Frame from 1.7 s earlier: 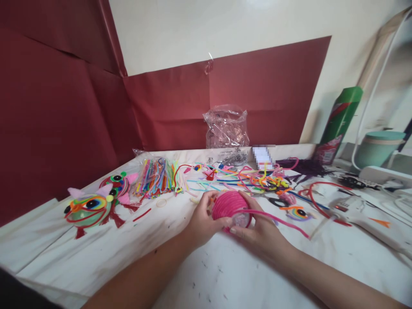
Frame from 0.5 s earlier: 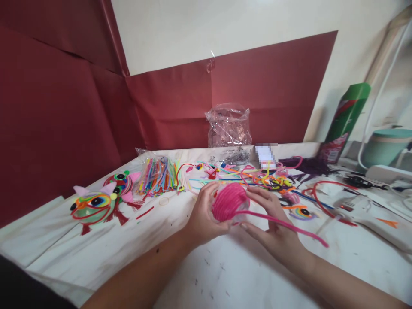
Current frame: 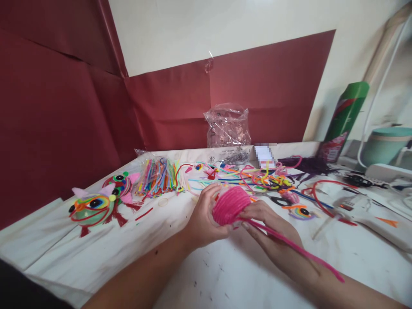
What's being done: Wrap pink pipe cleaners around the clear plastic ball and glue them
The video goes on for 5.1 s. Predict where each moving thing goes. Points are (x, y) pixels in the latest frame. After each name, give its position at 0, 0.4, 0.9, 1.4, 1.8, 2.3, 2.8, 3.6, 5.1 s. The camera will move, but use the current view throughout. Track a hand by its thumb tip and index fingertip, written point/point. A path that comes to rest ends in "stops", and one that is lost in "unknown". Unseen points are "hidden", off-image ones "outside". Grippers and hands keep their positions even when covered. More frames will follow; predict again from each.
clear plastic ball wrapped in pink pipe cleaners: (232, 206) (228, 205) (222, 202) (223, 203) (222, 201) (224, 201) (227, 203) (226, 202) (228, 206)
left hand: (234, 226)/(222, 188) (226, 224)/(221, 186) (225, 216)/(216, 183) (229, 218)/(219, 185) (222, 212)/(214, 184) (221, 206)/(215, 185) (227, 213)/(216, 186) (230, 219)/(216, 186) (233, 218)/(215, 188)
right hand: (245, 223)/(239, 220) (250, 213)/(246, 218) (268, 191)/(266, 197) (285, 179)/(270, 187) (298, 168)/(279, 170) (238, 209)/(238, 188) (236, 214)/(233, 190) (245, 213)/(240, 213) (245, 213)/(240, 216)

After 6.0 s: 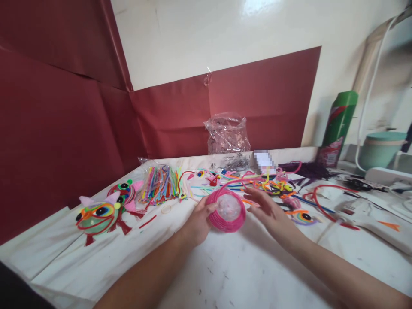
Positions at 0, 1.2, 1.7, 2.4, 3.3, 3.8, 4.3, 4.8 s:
clear plastic ball wrapped in pink pipe cleaners: (226, 210) (227, 211) (230, 212) (233, 215) (234, 216) stops
left hand: (218, 204)/(220, 194) (226, 217)/(222, 192) (232, 215)/(221, 195) (236, 219)/(226, 200) (230, 213)/(228, 201) (233, 217)/(229, 200) (237, 220)/(228, 200) (238, 219)/(229, 200)
right hand: (249, 204)/(245, 192) (236, 223)/(238, 198) (238, 221)/(234, 221) (240, 222)/(240, 230) (246, 216)/(241, 219) (241, 221)/(235, 224) (242, 221)/(238, 228) (242, 221)/(242, 228)

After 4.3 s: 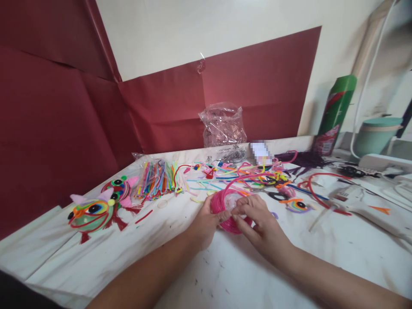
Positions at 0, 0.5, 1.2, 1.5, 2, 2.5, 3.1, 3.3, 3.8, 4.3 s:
left hand: (231, 212)/(223, 192) (232, 212)/(224, 193) (223, 200)/(223, 192) (221, 199)/(224, 193) (231, 214)/(228, 194) (235, 218)/(229, 194) (233, 217)/(229, 195) (232, 217)/(229, 195) (224, 201)/(225, 194) (224, 200)/(214, 193)
right hand: (236, 213)/(233, 220) (237, 212)/(236, 220) (243, 222)/(241, 232) (240, 219)/(235, 224) (238, 213)/(232, 217) (238, 214)/(238, 222) (237, 216)/(236, 223) (239, 214)/(238, 222) (244, 215)/(238, 221) (240, 215)/(233, 216)

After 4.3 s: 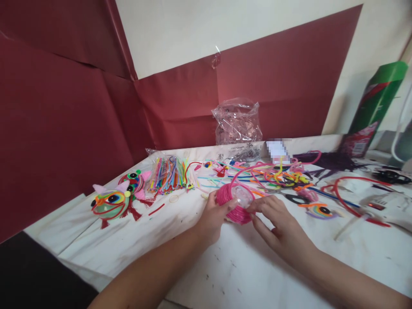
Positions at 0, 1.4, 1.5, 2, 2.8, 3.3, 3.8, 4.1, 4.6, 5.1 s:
clear plastic ball wrapped in pink pipe cleaners: (236, 203) (228, 194) (228, 193) (231, 197) stops
white hot glue gun: (394, 206) (407, 206) (408, 206) (362, 211) (281, 214) (279, 214) (282, 215) stops
left hand: (238, 198)/(226, 190) (229, 190)/(223, 182) (229, 190)/(223, 181) (226, 194)/(227, 184) (232, 205)/(224, 183) stops
right hand: (256, 215)/(248, 215) (391, 216)/(393, 207) (396, 213)/(400, 204) (358, 209)/(327, 218) (280, 233)/(269, 219) (273, 229)/(263, 222) (274, 233)/(265, 218) (281, 235)/(271, 223) (278, 234)/(269, 223) (275, 228)/(266, 222)

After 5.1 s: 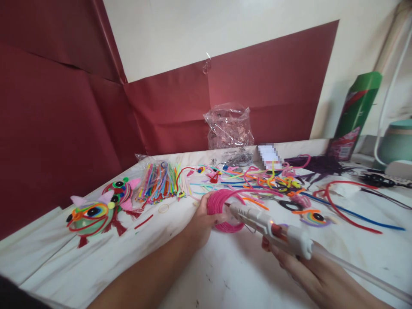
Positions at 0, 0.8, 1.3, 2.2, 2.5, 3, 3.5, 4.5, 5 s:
right hand: (271, 245)/(261, 236) (270, 244)/(260, 242) (274, 253)/(264, 236) (271, 248)/(263, 241) (273, 251)/(266, 242) (271, 242)/(262, 246) (272, 247)/(264, 241) (272, 246)/(266, 244) (270, 247)/(267, 246)

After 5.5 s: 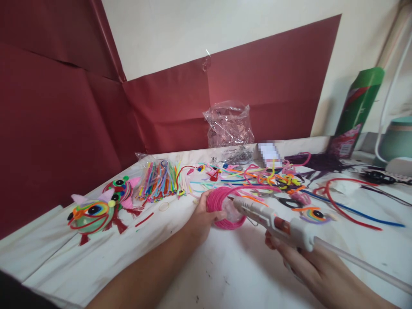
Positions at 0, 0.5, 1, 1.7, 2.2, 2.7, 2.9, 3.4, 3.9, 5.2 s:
clear plastic ball wrapped in pink pipe cleaners: (226, 209) (226, 209) (226, 208) (226, 209) (220, 204) (223, 205) (224, 207) (230, 211) (230, 214) (231, 218)
white hot glue gun: (281, 224) (280, 226) (278, 232) (278, 231) (317, 234) (375, 239) stops
left hand: (227, 214)/(217, 191) (227, 216)/(217, 191) (227, 214)/(217, 190) (228, 215)/(217, 191) (216, 209)/(213, 185) (231, 217)/(211, 187) (234, 221)/(213, 187) (237, 229)/(220, 191) (238, 226)/(221, 192) (237, 224)/(222, 196)

